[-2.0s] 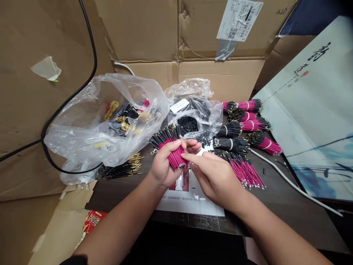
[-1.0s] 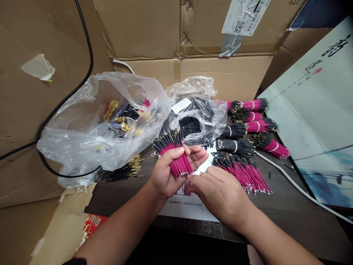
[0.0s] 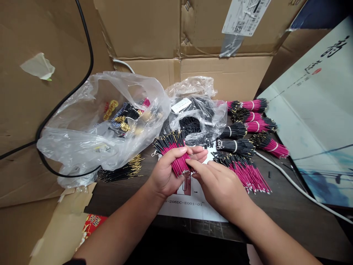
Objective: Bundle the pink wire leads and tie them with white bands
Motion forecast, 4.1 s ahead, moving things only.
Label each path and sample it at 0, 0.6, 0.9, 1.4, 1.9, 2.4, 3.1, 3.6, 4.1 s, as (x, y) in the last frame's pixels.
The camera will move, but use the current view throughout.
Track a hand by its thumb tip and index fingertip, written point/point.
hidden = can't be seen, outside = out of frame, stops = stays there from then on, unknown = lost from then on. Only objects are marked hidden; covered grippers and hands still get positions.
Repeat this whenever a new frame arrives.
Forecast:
bundle of pink wire leads: (175, 153) (173, 153) (170, 151) (188, 163) (196, 174) (192, 182) (175, 199) (172, 202) (185, 178)
white rubber band: hidden hidden (194, 168) (212, 192) (210, 204) (211, 175) (212, 206) (217, 229) (205, 197)
left hand: (187, 149)/(192, 152) (184, 149)/(191, 150) (184, 150)/(188, 152) (204, 156)/(209, 169) (224, 179)/(221, 183) (214, 188)/(219, 181) (196, 242)/(195, 219) (200, 252)/(194, 235) (209, 177)/(204, 170)
right hand: (198, 173)/(189, 160) (195, 178)/(188, 172) (202, 170)/(196, 167) (231, 196)/(222, 206) (218, 200)/(207, 208) (216, 179)/(215, 172) (228, 195)/(226, 197) (219, 254)/(205, 202) (185, 209)/(185, 159)

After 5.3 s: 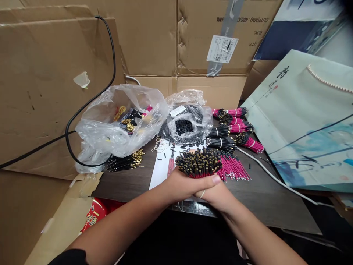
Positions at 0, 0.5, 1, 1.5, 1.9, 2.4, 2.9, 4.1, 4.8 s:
bundle of pink wire leads: (200, 166) (208, 166) (207, 161) (203, 161) (202, 162) (188, 157) (187, 159) (171, 167) (174, 165)
white rubber band: (202, 194) (213, 181) (206, 178) (202, 178) (202, 182) (189, 171) (183, 176) (187, 174) (189, 171)
left hand: (221, 178)/(219, 164) (211, 184)/(210, 158) (194, 181)/(194, 178) (189, 182)/(192, 180) (190, 186)/(190, 184) (179, 178)/(180, 178) (170, 186)/(171, 188) (184, 178)/(190, 169) (186, 172)/(193, 165)
right hand: (182, 186)/(178, 169) (190, 179)/(190, 175) (190, 171)/(189, 174) (187, 171)/(187, 173) (185, 173)/(182, 176) (175, 168)/(173, 171) (177, 174)/(175, 177) (167, 191)/(168, 177) (171, 185)/(181, 186)

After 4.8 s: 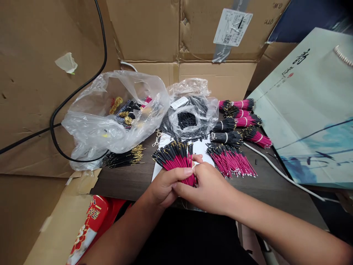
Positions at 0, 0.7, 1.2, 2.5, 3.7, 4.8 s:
bundle of pink wire leads: (178, 163) (175, 157) (183, 160) (185, 163) (195, 168) (185, 178)
white rubber band: (194, 169) hidden hidden (203, 172) (221, 224) (222, 192)
left hand: (192, 171)/(199, 163) (189, 161)/(193, 159) (198, 167)/(203, 164) (201, 170)/(203, 171) (214, 188)/(214, 180) (196, 206)/(201, 189)
right hand: (175, 184)/(185, 184) (193, 194)/(200, 162) (191, 190)/(201, 161) (208, 174)/(207, 175) (225, 244)/(225, 236) unknown

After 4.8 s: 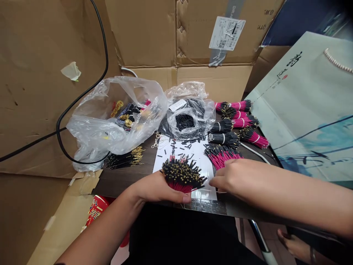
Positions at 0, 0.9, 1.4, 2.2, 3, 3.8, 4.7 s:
bundle of pink wire leads: (181, 177) (174, 159) (181, 160) (193, 165) (204, 165) (207, 155) (206, 156)
white rubber band: (217, 191) (191, 171) (194, 172) (199, 175) hidden (199, 156) (201, 158)
left hand: (192, 204)/(197, 188) (189, 154)/(195, 152) (197, 157)/(202, 147) (192, 155)/(210, 162) (214, 179)/(205, 164) (203, 156)/(200, 151) (206, 172)/(201, 148)

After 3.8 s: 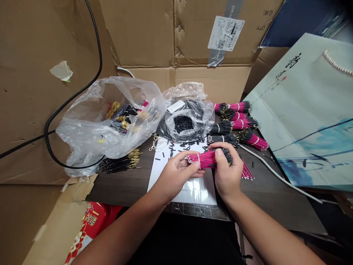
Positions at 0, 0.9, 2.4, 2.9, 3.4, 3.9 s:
bundle of pink wire leads: (206, 159) (206, 161) (208, 166) (208, 172) (201, 177) (197, 179)
white rubber band: (199, 160) (200, 163) (202, 168) (207, 174) (203, 175) (197, 179)
left hand: (202, 161)/(199, 155) (206, 178)/(200, 153) (207, 179)/(196, 160) (214, 189)/(206, 162) (219, 185)/(200, 146) (202, 210)/(184, 146)
right hand: (217, 150)/(212, 148) (234, 148)/(215, 135) (249, 167)/(226, 138) (237, 161)/(219, 142) (227, 157)/(204, 145) (224, 155)/(205, 154)

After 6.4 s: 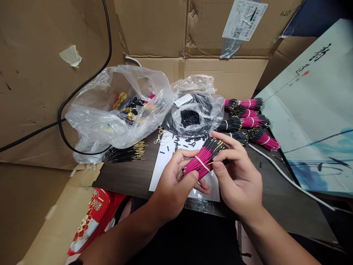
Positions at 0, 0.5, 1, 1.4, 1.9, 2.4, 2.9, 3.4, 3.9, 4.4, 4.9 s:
bundle of pink wire leads: (202, 160) (203, 160) (202, 161) (199, 153) (187, 146) (188, 148) (188, 150) (187, 150) (188, 152) (191, 152) (188, 150)
white rubber band: (202, 163) (202, 162) (201, 162) (198, 156) (189, 149) (188, 151) hidden hidden hidden hidden hidden
single pink wire lead: hidden hidden hidden (195, 184) (196, 168) (206, 167) (203, 171) (198, 172) (201, 172) (203, 178) (200, 171)
left hand: (200, 169)/(200, 157) (193, 176)/(201, 155) (197, 159)/(202, 156) (197, 155)/(190, 143) (193, 153)/(168, 131) (189, 153)/(178, 132) (184, 159)/(198, 159) (192, 165)/(199, 163) (202, 175)/(197, 162) (203, 181)/(197, 161) (196, 172)/(192, 160)
right hand: (213, 164)/(214, 162) (214, 162)/(212, 161) (212, 161)/(209, 160) (194, 192)/(202, 169) (200, 184)/(199, 192) (209, 180)/(208, 188) (209, 180)/(206, 181) (206, 180)/(200, 179) (210, 178)/(199, 175) (208, 180)/(199, 179) (208, 174)/(202, 175)

